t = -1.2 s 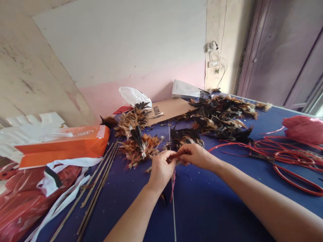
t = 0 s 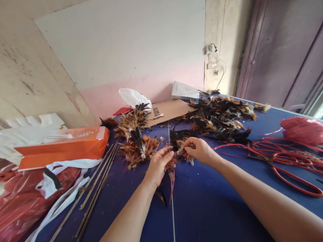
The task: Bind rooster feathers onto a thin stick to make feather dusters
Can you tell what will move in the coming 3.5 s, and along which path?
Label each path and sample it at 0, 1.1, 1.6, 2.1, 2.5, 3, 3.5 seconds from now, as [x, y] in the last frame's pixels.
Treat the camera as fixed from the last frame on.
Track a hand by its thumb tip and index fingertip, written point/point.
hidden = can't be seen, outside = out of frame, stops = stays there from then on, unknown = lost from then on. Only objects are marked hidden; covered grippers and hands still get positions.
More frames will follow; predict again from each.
small bunch of brown and black feathers: [176, 157] [172, 156] [149, 143] [134, 144] [134, 141] hidden hidden
bunch of dark feathers with pale bases: [183, 137] [183, 137] [183, 137] [186, 143] [184, 143] [185, 141] [188, 138]
left hand: [173, 153]/[173, 149] [177, 156]/[179, 162] [162, 150]/[161, 148] [145, 145]/[138, 138] [140, 146]/[134, 140] [171, 145]/[169, 139] [185, 150]/[187, 149]
right hand: [186, 150]/[184, 149] [184, 155]/[182, 158] [182, 153]/[175, 150] [200, 145]/[198, 147] [194, 148]/[196, 150] [195, 148]/[195, 150] [194, 141]/[197, 146]

